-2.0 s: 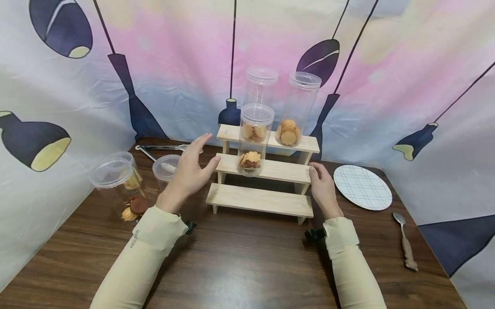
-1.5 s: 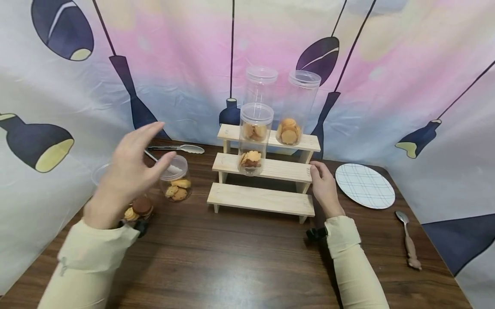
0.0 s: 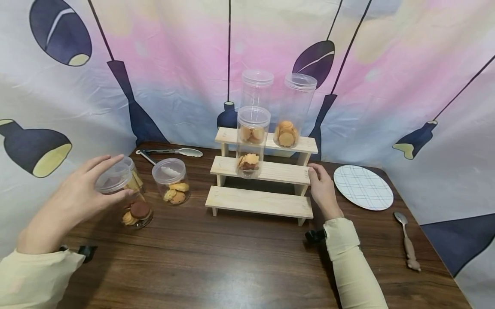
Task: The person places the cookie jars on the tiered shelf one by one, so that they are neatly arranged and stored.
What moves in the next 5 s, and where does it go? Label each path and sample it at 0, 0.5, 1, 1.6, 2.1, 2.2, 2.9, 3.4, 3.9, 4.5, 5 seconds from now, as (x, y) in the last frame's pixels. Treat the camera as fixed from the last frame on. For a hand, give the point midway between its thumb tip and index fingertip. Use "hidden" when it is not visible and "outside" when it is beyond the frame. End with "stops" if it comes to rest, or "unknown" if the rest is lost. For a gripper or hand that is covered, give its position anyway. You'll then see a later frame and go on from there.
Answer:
tall clear jar of chocolate and golden cookies: (126, 194) (125, 195) (126, 195) (125, 196) (128, 195) (132, 197) (179, 192) (222, 194) (260, 186) (289, 159) (289, 150)
left hand: (119, 173) (121, 175) (120, 178) (120, 179) (122, 176) (125, 177) (177, 177) (225, 182) (267, 177) (300, 150) (301, 135)

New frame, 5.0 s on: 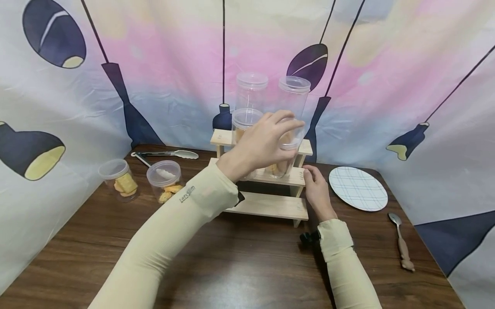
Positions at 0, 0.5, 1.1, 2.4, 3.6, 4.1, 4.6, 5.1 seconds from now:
left hand: (295, 137) (299, 135) (298, 129) (300, 126) (227, 126) (171, 154) (167, 170) (169, 174)

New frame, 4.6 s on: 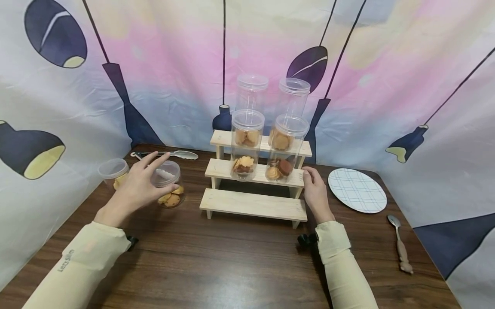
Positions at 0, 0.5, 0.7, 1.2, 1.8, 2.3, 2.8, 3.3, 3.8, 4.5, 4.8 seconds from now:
short wide clear jar of chip cookies: (168, 185) (168, 184) (169, 184) (168, 184) (168, 184) (168, 184) (168, 183) (175, 179) (193, 184) (225, 191) (236, 194)
left hand: (166, 171) (168, 175) (169, 175) (168, 175) (169, 176) (167, 175) (167, 172) (173, 169) (193, 176) (229, 185) (240, 189)

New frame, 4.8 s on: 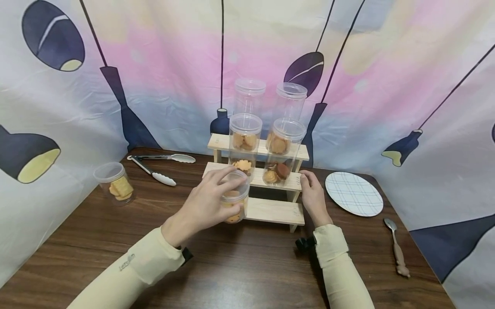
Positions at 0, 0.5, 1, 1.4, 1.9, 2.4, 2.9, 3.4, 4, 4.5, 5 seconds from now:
left hand: (237, 192) (241, 192) (243, 192) (244, 192) (244, 192) (244, 192) (244, 193) (210, 177) (146, 154) (129, 158) (119, 165)

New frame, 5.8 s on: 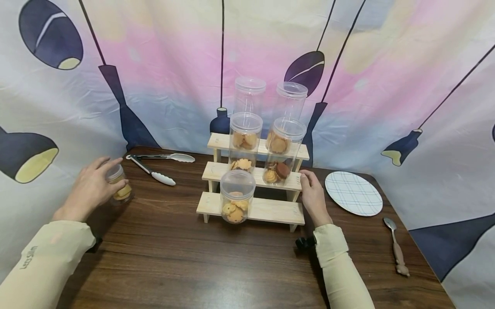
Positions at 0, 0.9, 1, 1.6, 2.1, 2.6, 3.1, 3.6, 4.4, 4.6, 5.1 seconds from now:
small clear jar of yellow biscuits: (116, 183) (117, 184) (117, 184) (125, 185) (144, 186) (168, 199) (194, 214) (224, 228) (266, 218) (272, 214) (283, 202)
left hand: (117, 170) (117, 171) (118, 171) (123, 170) (145, 173) (171, 188) (198, 204) (230, 222) (275, 218) (282, 211) (290, 202)

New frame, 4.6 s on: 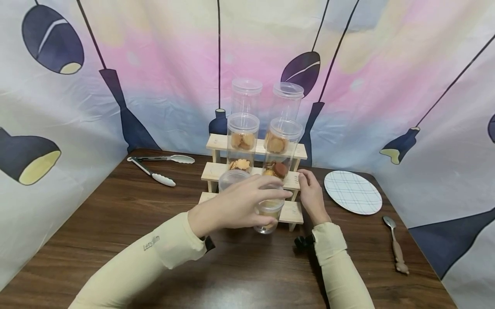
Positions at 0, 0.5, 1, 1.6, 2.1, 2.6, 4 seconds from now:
small clear jar of yellow biscuits: (268, 211) (279, 200) stops
left hand: (279, 209) (288, 201) (286, 196) (286, 194) (286, 193) stops

